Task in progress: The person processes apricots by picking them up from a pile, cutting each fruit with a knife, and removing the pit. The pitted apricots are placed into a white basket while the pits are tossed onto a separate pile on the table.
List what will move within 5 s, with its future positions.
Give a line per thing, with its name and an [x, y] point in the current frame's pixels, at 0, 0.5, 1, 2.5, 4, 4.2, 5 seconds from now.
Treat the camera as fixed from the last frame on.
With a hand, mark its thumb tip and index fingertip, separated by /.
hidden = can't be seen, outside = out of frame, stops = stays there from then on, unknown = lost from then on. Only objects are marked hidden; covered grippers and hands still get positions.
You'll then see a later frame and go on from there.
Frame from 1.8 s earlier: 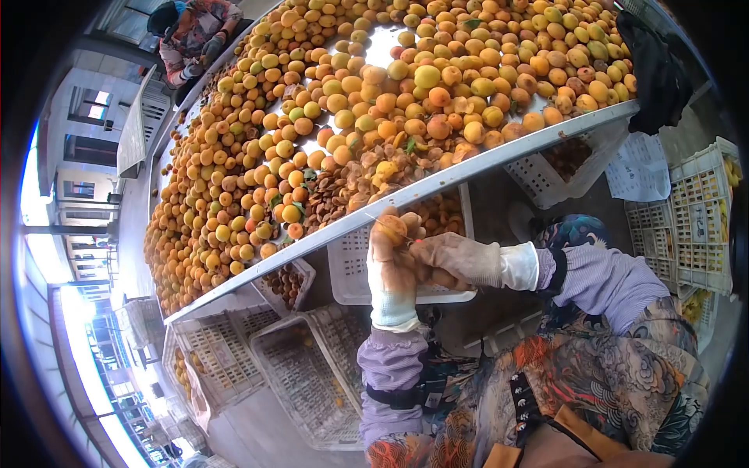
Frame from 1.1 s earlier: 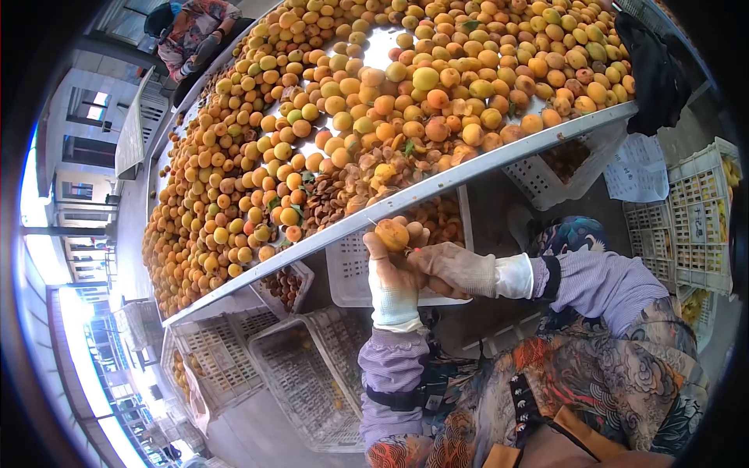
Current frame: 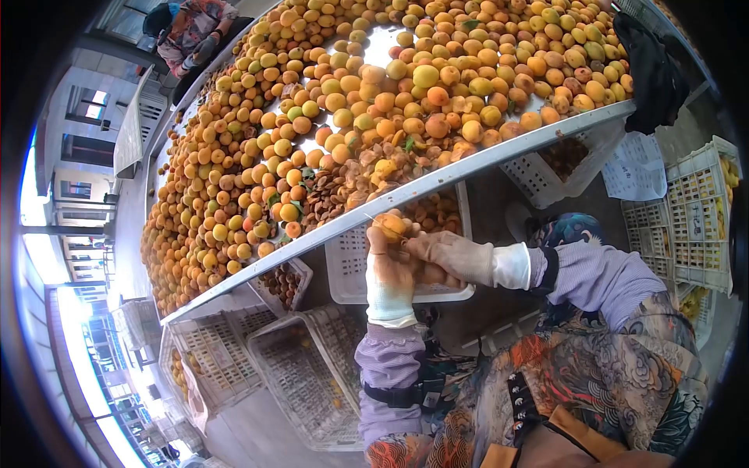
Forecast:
red-handled curved knife: [404, 238] [398, 242] [403, 251] [400, 205] [442, 165] [460, 146] [437, 149]
orange apricot: [391, 226] [388, 231] [373, 233] [367, 249] [429, 253] [424, 244] [422, 232]
left hand: [367, 230]/[398, 216] [371, 233]/[384, 218] [357, 239]/[368, 214] [342, 246]/[375, 236] [407, 234]/[434, 233] [400, 229]/[432, 224] [398, 221]/[422, 226]
right hand: [412, 241]/[415, 267] [407, 246]/[420, 283] [409, 254]/[424, 279] [397, 228]/[396, 227] [418, 178]/[421, 211] [430, 151]/[439, 192] [411, 160]/[411, 179]

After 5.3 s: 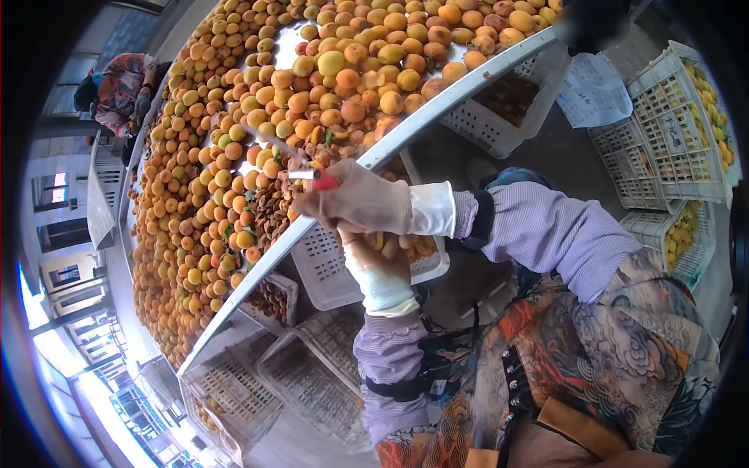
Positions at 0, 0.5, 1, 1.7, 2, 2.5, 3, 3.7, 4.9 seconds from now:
red-handled curved knife: [315, 175] [327, 158] [328, 160] [328, 179] [330, 231] [354, 130] [347, 162] [351, 151] [361, 245]
orange apricot: [373, 239] [381, 237] [402, 236] hidden hidden hidden hidden hidden hidden
left hand: [352, 218]/[361, 221] [388, 225]/[362, 204] [416, 216]/[400, 197] [355, 214]/[371, 198] [373, 226]/[393, 216] [375, 209]/[393, 211] [394, 210]/[379, 196] [403, 225]/[385, 209] [388, 226]/[398, 202]
right hand: [297, 205]/[318, 222] [311, 191]/[312, 200] [307, 189]/[313, 200] [315, 202]/[329, 214] [324, 260]/[341, 263] [341, 159]/[346, 175] [341, 185]/[335, 192] [329, 173]/[352, 204] [344, 278]/[364, 269]

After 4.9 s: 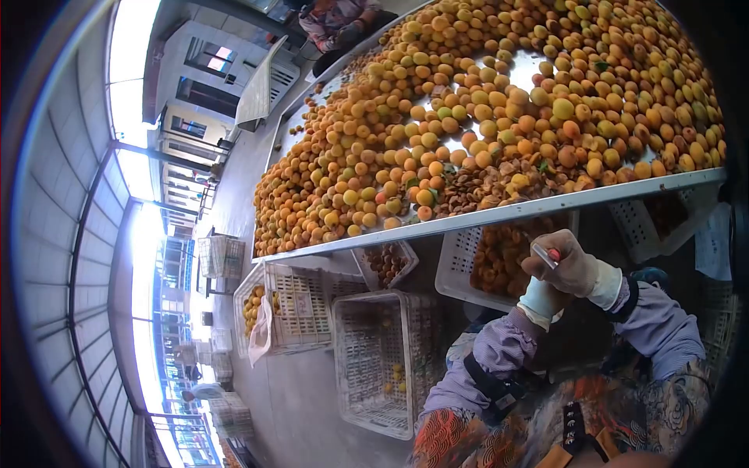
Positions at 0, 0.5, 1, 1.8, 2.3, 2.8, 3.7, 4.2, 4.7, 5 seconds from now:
red-handled curved knife: [549, 254] [564, 208] [562, 211] [584, 172] [614, 147] [613, 142] [662, 130] [651, 131] [600, 158] [581, 172]
yellow-green apricot: [563, 109] [563, 109] [563, 109] [563, 109] [563, 109] [563, 109] [563, 109] [564, 107] [534, 151] [479, 234]
left hand: [549, 257]/[562, 245] [553, 257]/[556, 262] [548, 246]/[563, 235] [486, 175]/[476, 168] [459, 144]/[440, 138] [474, 166]/[468, 162] [586, 123]/[572, 98] [572, 107]/[561, 89] [518, 148]/[528, 135] [459, 233]/[479, 219]
right hand: [526, 268]/[538, 272] [543, 225]/[557, 249] [539, 227]/[543, 237] [567, 176]/[564, 198] [599, 152]/[596, 167] [602, 144]/[599, 158] [659, 120]/[645, 130] [650, 126]/[633, 136] [601, 157]/[584, 179] [580, 177]/[571, 195]

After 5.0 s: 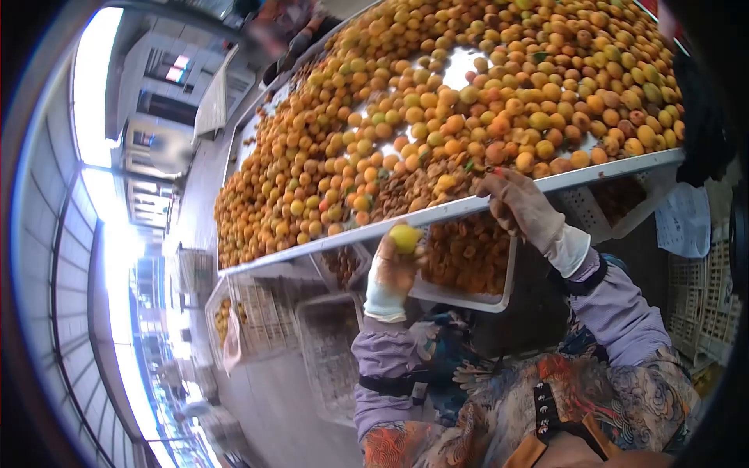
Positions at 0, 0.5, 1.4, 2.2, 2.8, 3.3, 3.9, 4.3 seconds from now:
red-handled curved knife: [494, 173] [480, 181] [532, 137] [544, 145] [510, 169] [477, 213] [460, 221] [459, 220]
yellow apricot: hidden hidden hidden [477, 111] [465, 171] [450, 200] [437, 209] [441, 211]
left hand: [382, 239]/[403, 224] [329, 325]/[323, 321] [479, 101]/[466, 81] [484, 120]/[476, 99] [461, 183]/[454, 148] [438, 214]/[442, 178] [417, 219]/[436, 191] [418, 219]/[445, 196]
right hand: [491, 178]/[485, 195] [475, 189]/[478, 197] [535, 132]/[515, 158] [544, 140]/[526, 154] [529, 161]/[508, 179] [488, 220]/[487, 249] [469, 221]/[465, 254] [469, 225]/[462, 255]

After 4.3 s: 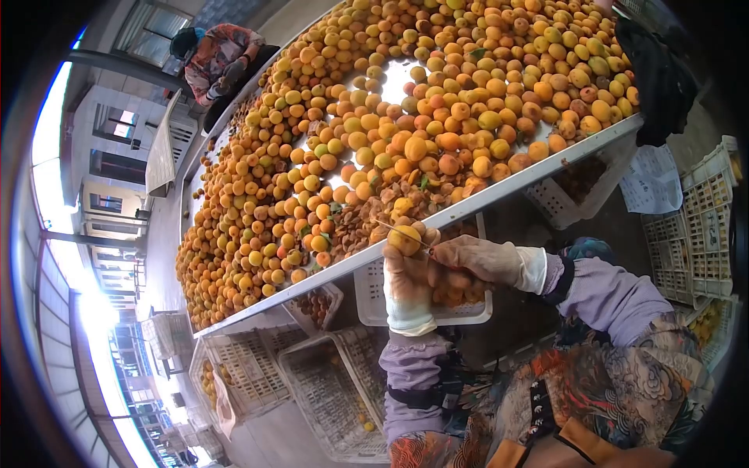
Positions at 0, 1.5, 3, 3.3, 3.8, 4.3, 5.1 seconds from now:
red-handled curved knife: [426, 247] [429, 249] [412, 274] [418, 258] [433, 241] [503, 146] [436, 247]
yellow apricot: [404, 240] [414, 254] [362, 313] [331, 375] hidden hidden hidden
orange apricot: [414, 149] [414, 149] [414, 149] [414, 149] [414, 149] [414, 143] [415, 260]
left hand: [381, 254]/[405, 223] [386, 252]/[415, 234] [332, 317]/[365, 295] [321, 380]/[322, 369] [316, 342]/[309, 335] [429, 153]/[406, 134] [416, 276]/[402, 236]
right hand: [438, 251]/[437, 282] [440, 248]/[449, 287] [412, 289]/[411, 283] [422, 271]/[422, 280] [438, 253]/[429, 249] [513, 149]/[493, 167] [450, 254]/[452, 282]

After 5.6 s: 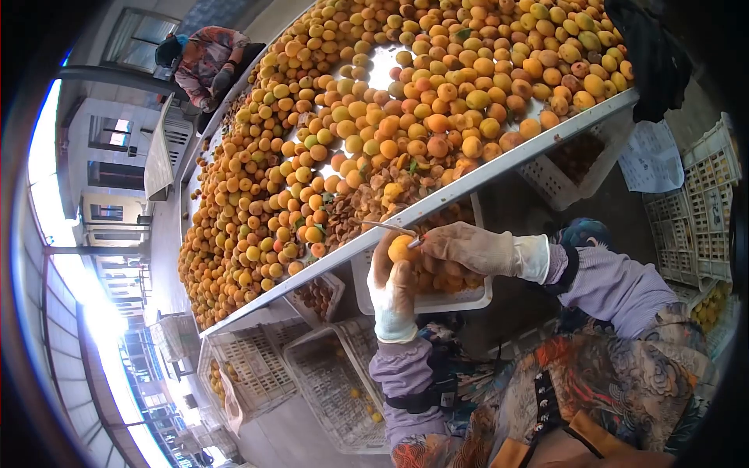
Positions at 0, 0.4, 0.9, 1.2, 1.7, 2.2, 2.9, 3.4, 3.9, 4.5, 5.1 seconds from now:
red-handled curved knife: [417, 240] [426, 252] [421, 248] [417, 248] [420, 263] [421, 260] [422, 260] [418, 266] [421, 262] [412, 264] [431, 192]
orange apricot: [403, 249] [409, 261] [408, 254] [385, 258] [386, 258] [395, 252] [400, 251] [394, 253] [401, 250] [398, 252] [397, 269]
left hand: [401, 265]/[397, 234] [410, 269]/[405, 244] [405, 262]/[410, 242] [374, 268]/[376, 242] [376, 276]/[377, 240] [387, 265]/[386, 237] [394, 259]/[397, 234] [381, 262]/[397, 240] [392, 252]/[406, 243] [381, 253]/[404, 243] [370, 274]/[401, 245]
right hand: [429, 246]/[433, 263] [434, 262]/[430, 272] [428, 264]/[436, 251] [420, 257]/[410, 261] [425, 274]/[427, 287] [424, 273]/[426, 287] [427, 274]/[424, 288] [423, 276]/[422, 288] [421, 271]/[422, 288] [417, 268]/[428, 293] [436, 203]/[437, 239]

